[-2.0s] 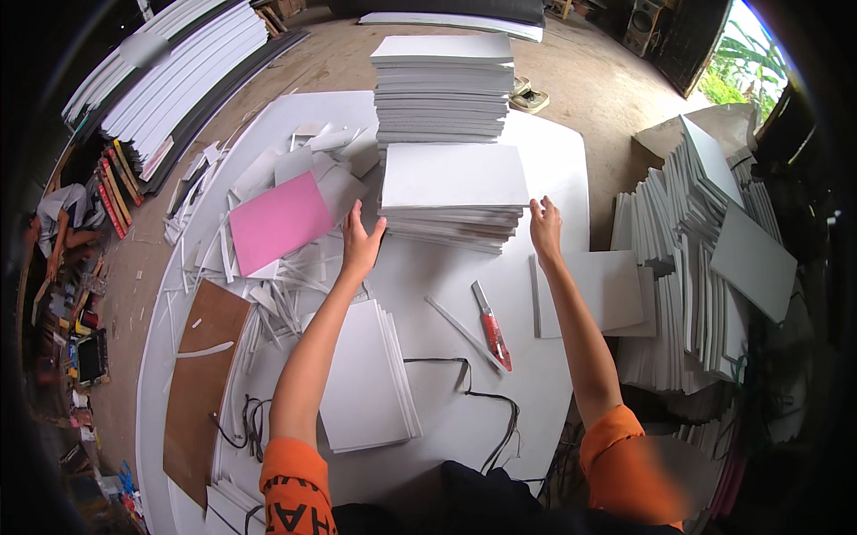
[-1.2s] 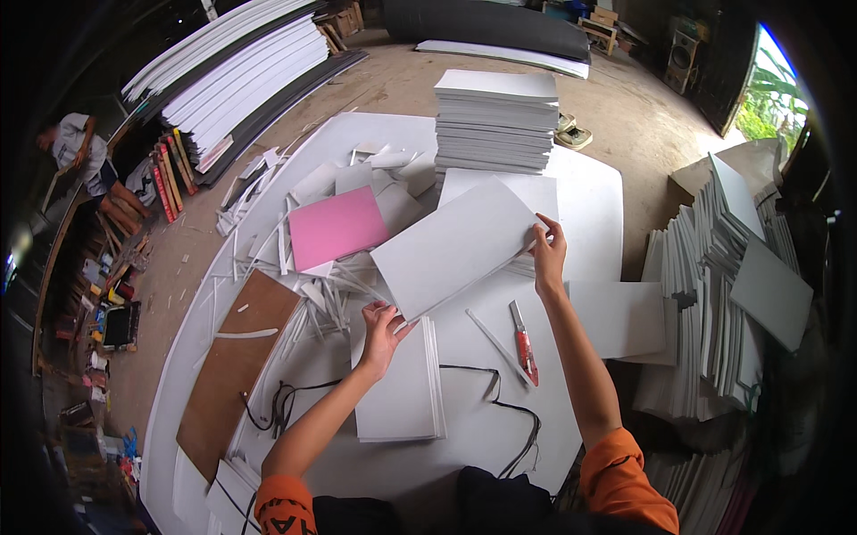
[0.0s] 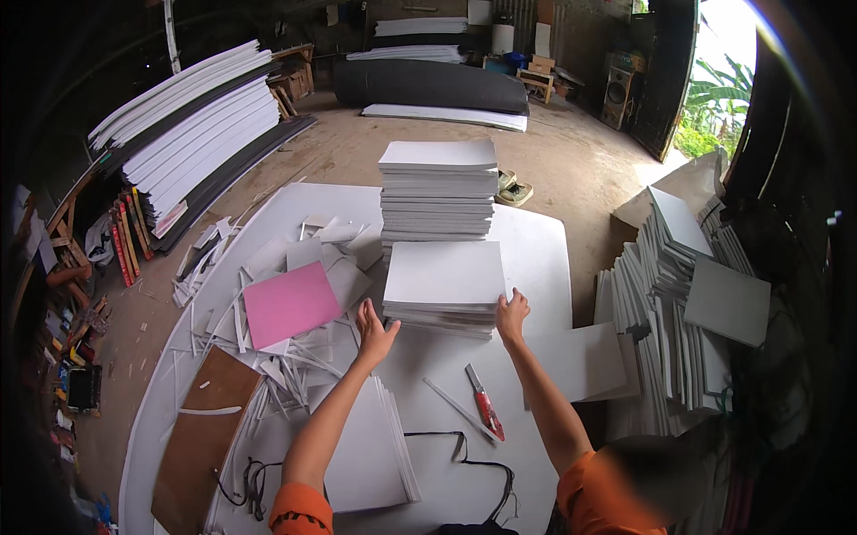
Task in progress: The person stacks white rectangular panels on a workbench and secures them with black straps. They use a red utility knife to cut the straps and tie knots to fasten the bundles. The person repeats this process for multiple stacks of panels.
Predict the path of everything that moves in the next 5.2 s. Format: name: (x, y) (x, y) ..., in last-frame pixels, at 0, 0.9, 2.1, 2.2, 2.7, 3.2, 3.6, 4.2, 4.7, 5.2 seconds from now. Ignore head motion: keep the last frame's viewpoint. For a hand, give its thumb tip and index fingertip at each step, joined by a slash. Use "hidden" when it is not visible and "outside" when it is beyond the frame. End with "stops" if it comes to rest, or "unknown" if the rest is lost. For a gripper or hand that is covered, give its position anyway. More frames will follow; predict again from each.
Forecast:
batch of white panels: (445, 274) (344, 395) (355, 451) (355, 451) (355, 451) hidden hidden hidden hidden hidden
batch of white panels: hidden (443, 279) (443, 279) (446, 281) (427, 293) (337, 422) (352, 429) (359, 461) stops
batch of white panels: hidden hidden hidden hidden hidden (436, 295) (436, 295) (441, 288) (432, 294) (317, 405)
left hand: (397, 326)/(367, 301) (261, 403)/(289, 391) (394, 314)/(367, 299) (400, 312)/(375, 301) (362, 335)/(354, 334) (294, 467)/(282, 439) (313, 479)/(301, 455) (392, 314)/(370, 301) (381, 313)/(375, 311) (249, 440)/(253, 415)
right hand: (500, 297)/(512, 290) (422, 316)/(417, 313) (500, 307)/(505, 302) (495, 308)/(500, 305) (501, 288)/(498, 290) (360, 334)/(362, 334) (360, 358)/(369, 353) (494, 314)/(505, 311) (494, 304)/(503, 307) (375, 318)/(373, 313)

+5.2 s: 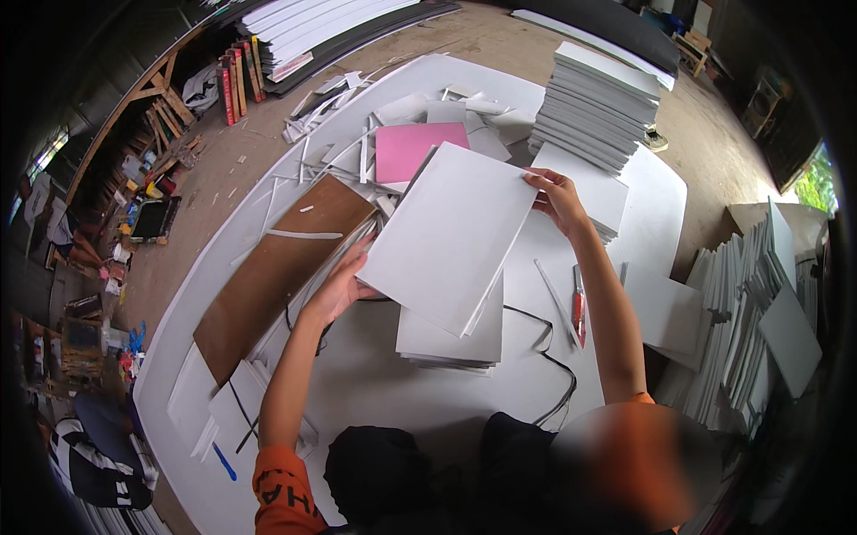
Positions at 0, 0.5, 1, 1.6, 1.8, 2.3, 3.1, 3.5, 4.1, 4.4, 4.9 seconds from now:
batch of white panels: (451, 237) (454, 280) (456, 297) (456, 297) (456, 297) hidden hidden hidden hidden hidden hidden
batch of white panels: (593, 187) (593, 187) (593, 187) (582, 186) (590, 175) (456, 255) (442, 306) (442, 306) (442, 306) (442, 306) hidden
batch of white panels: hidden hidden hidden hidden hidden (587, 190) (587, 190) (576, 193) (583, 186) (567, 176) (457, 269)
left hand: (366, 252)/(371, 234) (407, 338)/(394, 303) (524, 192)/(500, 179) (531, 189)/(511, 191) (535, 173)/(514, 178) (397, 269)/(395, 249) (540, 197)/(528, 160) (543, 200)/(516, 179) (535, 179)/(518, 184) (537, 195)/(533, 200) (366, 261)/(374, 257)
right hand: (531, 176)/(526, 174) (495, 208)/(496, 202) (610, 235)/(617, 236) (619, 221)/(623, 229) (638, 215)/(637, 220) (518, 167)/(514, 167) (623, 231)/(622, 227) (615, 238)/(615, 237) (636, 221)/(634, 227) (613, 191)/(621, 195) (486, 228)/(497, 217)

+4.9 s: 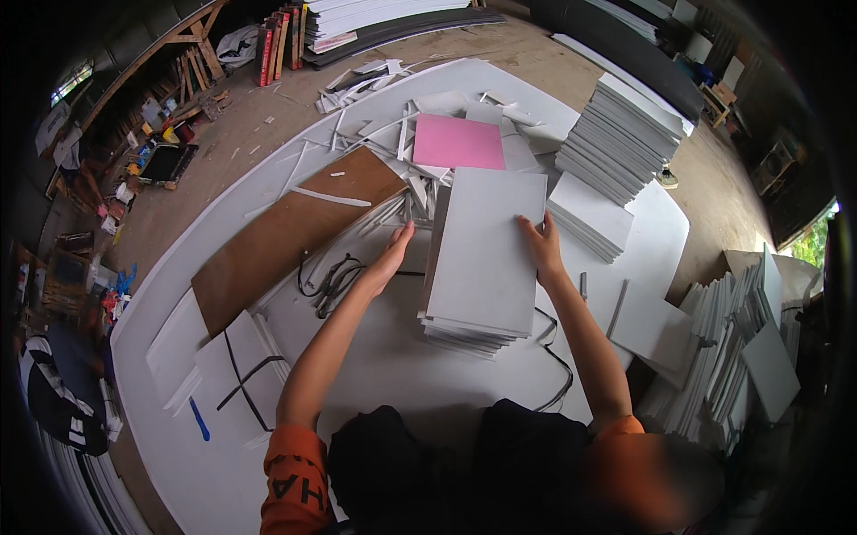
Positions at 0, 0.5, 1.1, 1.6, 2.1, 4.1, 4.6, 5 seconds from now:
stack of white panels: (475, 288) (477, 267) (478, 270) stops
black strap: (550, 345) (550, 345) (550, 345) (550, 345) (550, 345) (510, 223) (468, 187) (469, 199)
left hand: (410, 224)/(410, 226) (454, 218)/(433, 218) (416, 231)/(420, 234) (430, 291)/(441, 289) (435, 235)/(442, 234) (402, 126)/(399, 147) (458, 151)/(462, 160) (490, 160)/(487, 171)
right hand: (523, 217)/(530, 211) (526, 225)/(538, 225) (556, 261)/(546, 258) (525, 302)/(502, 298) (536, 260)/(528, 255) (498, 184)/(477, 174) (471, 181)/(460, 160) (484, 185)/(489, 167)

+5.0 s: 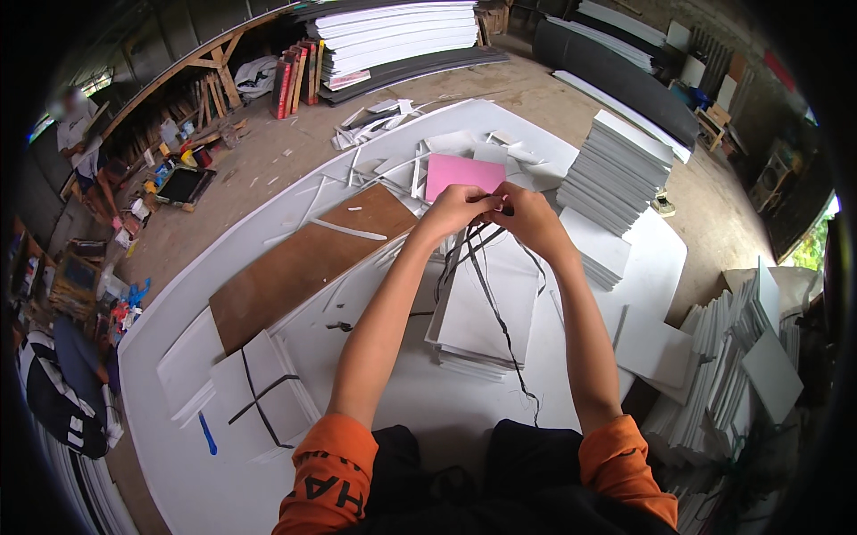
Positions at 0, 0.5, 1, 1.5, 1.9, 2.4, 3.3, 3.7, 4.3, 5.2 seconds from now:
black strap: (479, 230) (522, 209) (502, 219) (505, 239) (508, 246) (512, 238) (501, 275) (496, 286) (494, 281) (505, 272)
left hand: (497, 196)/(495, 206) (479, 193)/(485, 198) (504, 224)/(482, 246) (506, 226)/(482, 246) (505, 229)/(495, 227) (507, 217)/(500, 221) (417, 247)/(408, 252) (444, 258)/(433, 277) (441, 255)/(434, 271) (477, 259)/(474, 267)
right hand: (492, 218)/(496, 202) (636, 121)/(621, 105) (552, 160)/(560, 170) (511, 247)/(501, 228) (535, 257)/(528, 217) (528, 261)/(533, 274) (613, 322)/(616, 332) (546, 315)/(546, 310) (537, 323)/(547, 309) (535, 276)/(550, 277)

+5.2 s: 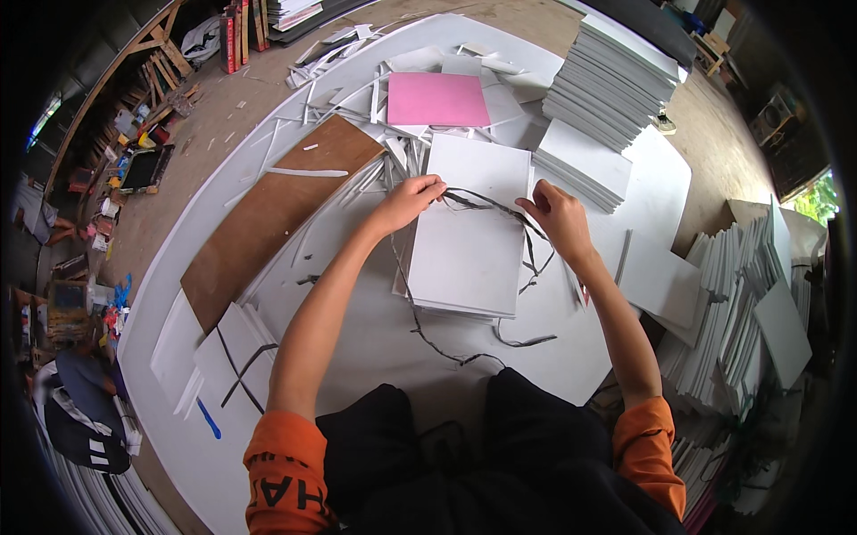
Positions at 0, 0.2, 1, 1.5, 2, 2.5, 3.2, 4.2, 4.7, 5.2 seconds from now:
black strap: (482, 202) (480, 202) (461, 193) (472, 203) (474, 208) (479, 203) (472, 220) (471, 194) (468, 205) (471, 214)
left hand: (447, 188)/(445, 197) (440, 177)/(436, 192) (435, 172)/(426, 185) (394, 192)/(364, 207) (382, 216)/(362, 237) (438, 299)/(429, 304) (450, 321)/(445, 304) (340, 214)/(330, 236) (316, 222)/(305, 233) (361, 255)/(365, 260)
right hand: (521, 204)/(541, 203) (521, 212)/(525, 231) (488, 221)/(489, 210) (586, 206)/(592, 221) (573, 208)/(580, 227) (502, 108)/(508, 114) (487, 150)/(480, 155) (581, 207)/(582, 222) (593, 204)/(594, 220) (552, 245)/(552, 251)

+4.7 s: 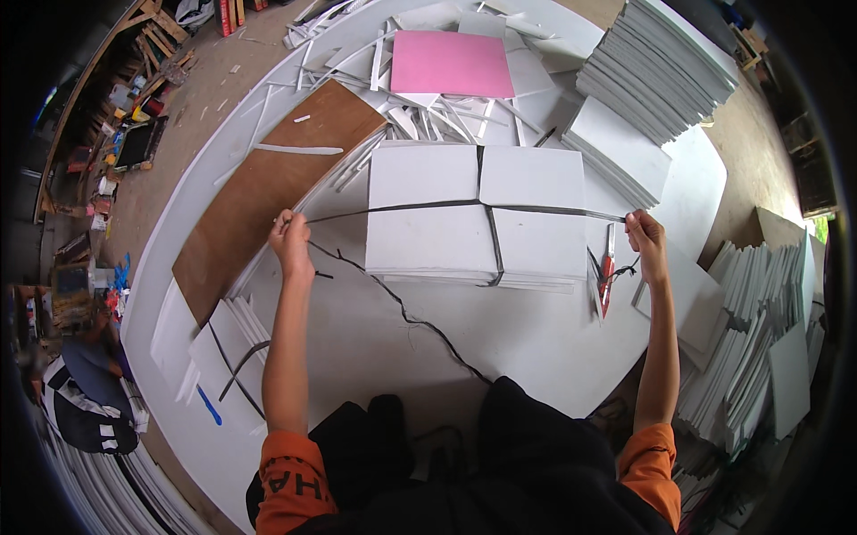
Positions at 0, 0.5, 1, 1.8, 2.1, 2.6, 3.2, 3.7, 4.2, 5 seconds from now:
stack of white panels: (475, 217) (478, 215) (478, 215) (481, 191) (481, 173) (483, 180) (483, 176) (487, 189) (487, 197) (486, 202)
black strap: (482, 203) (485, 203) (488, 201) (503, 181) (500, 171) (502, 180) (503, 180) (504, 184) (496, 192) (497, 175)
left hand: (302, 216)/(290, 231) (357, 243)/(363, 248) (388, 244)/(386, 238) (373, 228)/(378, 228) (367, 214)/(379, 221) (397, 244)/(394, 239) (414, 243)/(396, 240) (407, 152)/(365, 162) (404, 155)/(384, 159) (473, 152)/(479, 154)
right hand: (630, 213)/(627, 230) (574, 245)/(574, 251) (556, 258)/(548, 245) (566, 236)/(555, 232) (575, 223)/(565, 226) (563, 242)/(570, 232) (541, 257)/(562, 230) (593, 184)/(601, 215) (575, 186)/(584, 214) (501, 160)/(509, 171)

